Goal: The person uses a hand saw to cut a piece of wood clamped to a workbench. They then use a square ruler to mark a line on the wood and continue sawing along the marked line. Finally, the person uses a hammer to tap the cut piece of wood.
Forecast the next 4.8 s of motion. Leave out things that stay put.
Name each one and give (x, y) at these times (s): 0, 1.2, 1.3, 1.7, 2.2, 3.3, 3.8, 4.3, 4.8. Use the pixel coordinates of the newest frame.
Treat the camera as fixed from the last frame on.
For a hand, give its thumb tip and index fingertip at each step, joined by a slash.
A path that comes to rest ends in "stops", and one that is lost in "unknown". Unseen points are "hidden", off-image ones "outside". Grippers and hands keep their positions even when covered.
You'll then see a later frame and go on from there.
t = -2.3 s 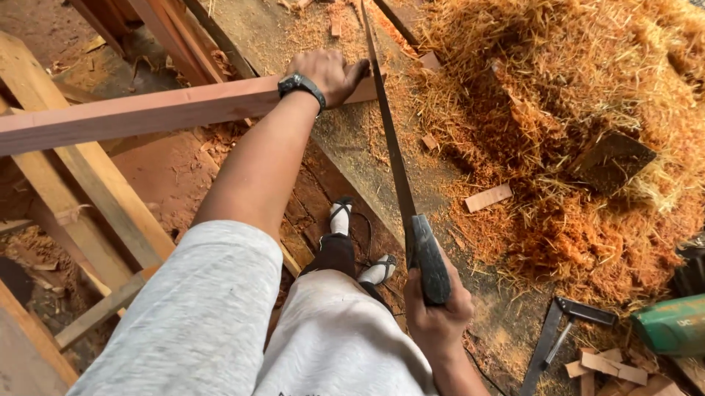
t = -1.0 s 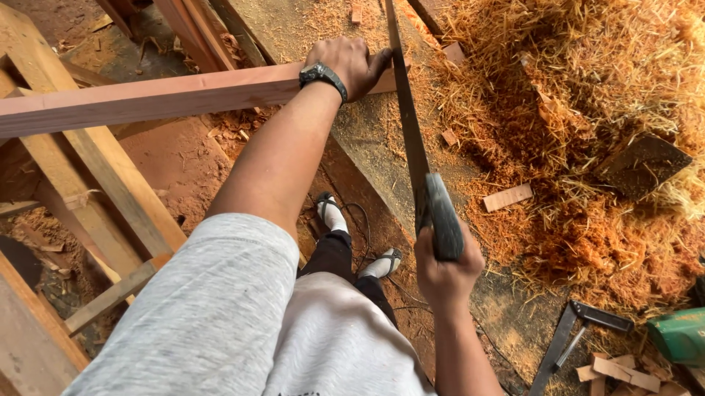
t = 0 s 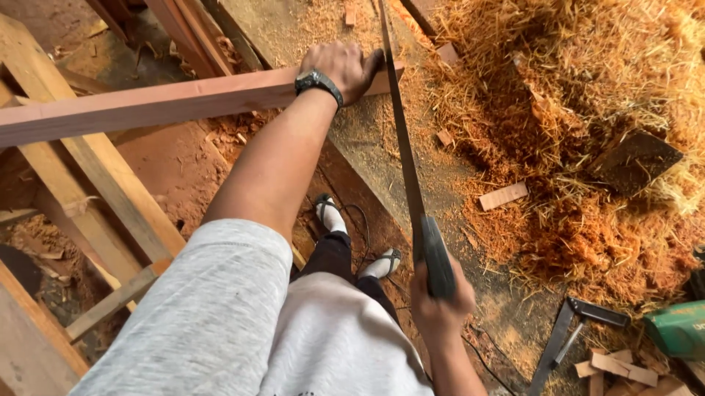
hand saw: (412, 176) (409, 148) (409, 105) (411, 139) (405, 85) (403, 85) (407, 112) (411, 136) (492, 217)
reddish plank with notched tenon: (198, 101) (191, 98) (188, 97) (180, 100) (186, 97) (171, 98) (172, 93) (186, 96) (184, 98)
left hand: (384, 49)/(348, 78) (370, 40)/(347, 68) (376, 48)/(352, 66) (372, 94)/(348, 69) (370, 92)/(341, 79) (373, 94)/(346, 76) (370, 90)/(349, 64) (370, 90)/(349, 69) (368, 86)/(344, 63)
right hand: (420, 267)/(435, 249) (406, 238)/(423, 216) (407, 174)/(418, 147) (406, 227)/(420, 200) (400, 154)/(406, 130) (399, 151)/(401, 147) (405, 180)/(417, 158) (413, 218)/(424, 196) (473, 272)/(484, 267)

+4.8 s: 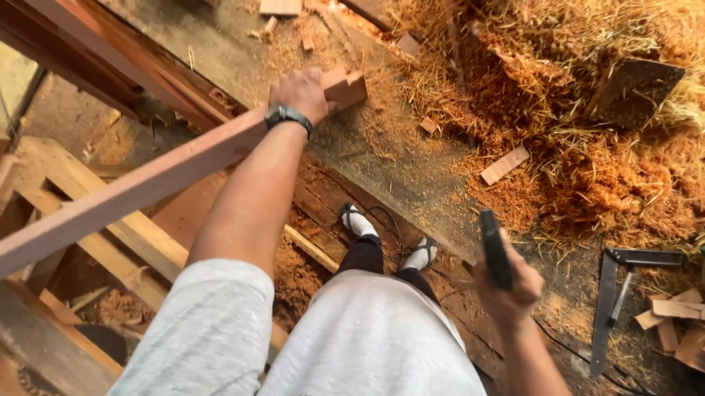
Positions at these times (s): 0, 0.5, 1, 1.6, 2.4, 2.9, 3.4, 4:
hand saw: (483, 198) (479, 130) (455, 116) stops
reddish plank with notched tenon: (182, 167) (157, 179) (84, 205) (97, 202) (41, 24) (78, 7) outside outside
left hand: (339, 102)/(311, 88) (339, 108)/(320, 95) (225, 156)/(203, 152) (81, 203)/(94, 211) outside (5, 43)/(84, 51) (82, 87)/(121, 78) (44, 23)/(97, 47)
right hand: (484, 254)/(493, 246) (476, 226)/(480, 200) (305, 137)/(287, 95) (339, 66)/(354, 83) unknown

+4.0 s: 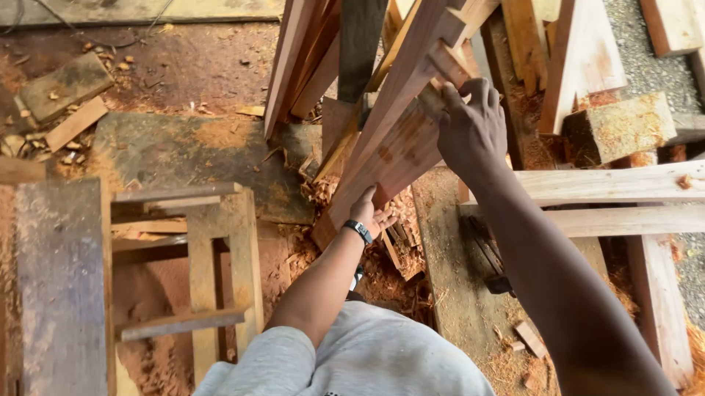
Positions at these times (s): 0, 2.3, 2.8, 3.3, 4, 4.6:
reddish plank with grooved end: (289, 61) (261, 70) (407, 153) (542, 315) outside outside
left hand: (375, 183)/(374, 201) outside (593, 198)/(626, 220) unknown
right hand: (445, 119)/(446, 92) (458, 292)/(465, 280) (351, 279)/(384, 258) outside outside outside

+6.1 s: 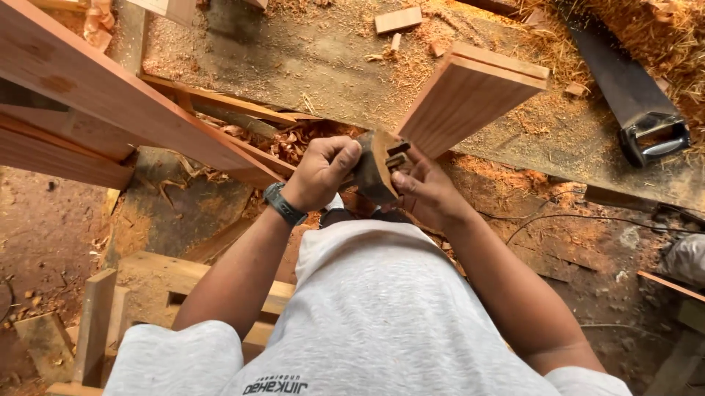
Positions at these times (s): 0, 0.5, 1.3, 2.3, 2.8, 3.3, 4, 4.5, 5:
reddish plank with grooved end: (463, 105) (463, 105) (416, 121) (413, 119) (460, 112) stops
wooden marking gauge: (377, 167) (386, 175) (322, 55) (341, 78) (421, 73) (408, 78) (401, 86) (423, 58) (414, 79)
left hand: (358, 142)/(356, 168) (387, 189)/(375, 145) (333, 79)/(304, 13) (353, 104)/(329, 49) (402, 131)/(415, 50) (392, 81)/(407, 30) (379, 80)/(398, 34) (401, 109)/(405, 31) (394, 132)/(399, 71)
right hand: (389, 176)/(383, 137) (402, 191)/(398, 134) (442, 66)/(466, 18) (448, 47)/(449, 44) (536, 39)/(505, 43) (538, 40)/(508, 44) (533, 45)/(505, 53) (529, 50)/(506, 67) (519, 47)/(504, 63)

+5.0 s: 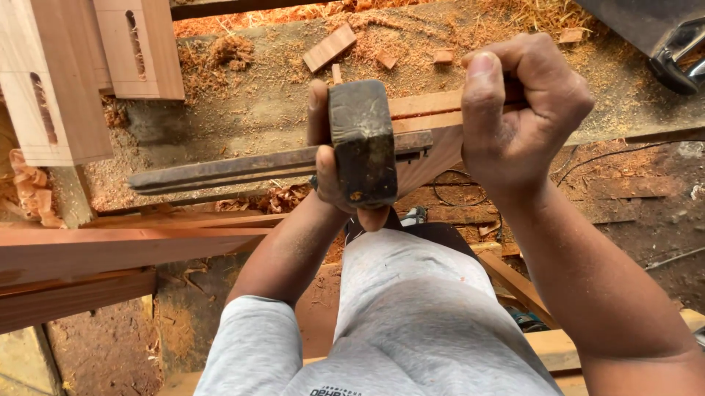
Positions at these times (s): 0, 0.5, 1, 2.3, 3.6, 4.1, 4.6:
hand saw: (650, 27) (650, 27) (650, 27) (650, 27) (602, 25) outside (613, 333)
reddish plank with grooved end: (435, 154) (432, 148) (430, 148) (435, 136) (455, 132) (550, 177) (538, 234)
wooden marking gauge: (355, 145) (351, 141) (350, 110) (360, 92) (263, 97) stops
left hand: (358, 217)/(326, 152) (401, 122)/(365, 203) (320, 154)/(307, 70) (302, 105)/(298, 19) (392, 147)/(373, 55) (540, 176)/(528, 144) (551, 179)/(560, 94)
right hand: (487, 53)/(472, 76) (477, 49)/(471, 85) (478, 46)/(471, 79) (477, 43)/(475, 75) (652, 124)/(660, 96) outside outside

